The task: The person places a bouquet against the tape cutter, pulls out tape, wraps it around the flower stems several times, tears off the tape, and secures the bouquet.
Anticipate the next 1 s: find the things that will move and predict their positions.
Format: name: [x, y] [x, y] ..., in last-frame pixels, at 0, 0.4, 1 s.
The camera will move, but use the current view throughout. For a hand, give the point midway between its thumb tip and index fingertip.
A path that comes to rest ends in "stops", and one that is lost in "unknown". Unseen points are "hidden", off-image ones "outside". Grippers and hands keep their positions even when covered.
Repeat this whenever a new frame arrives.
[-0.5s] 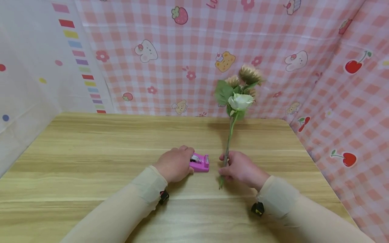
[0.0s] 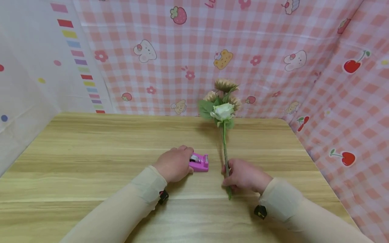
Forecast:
artificial flower bouquet: [224, 122] [217, 131] hidden

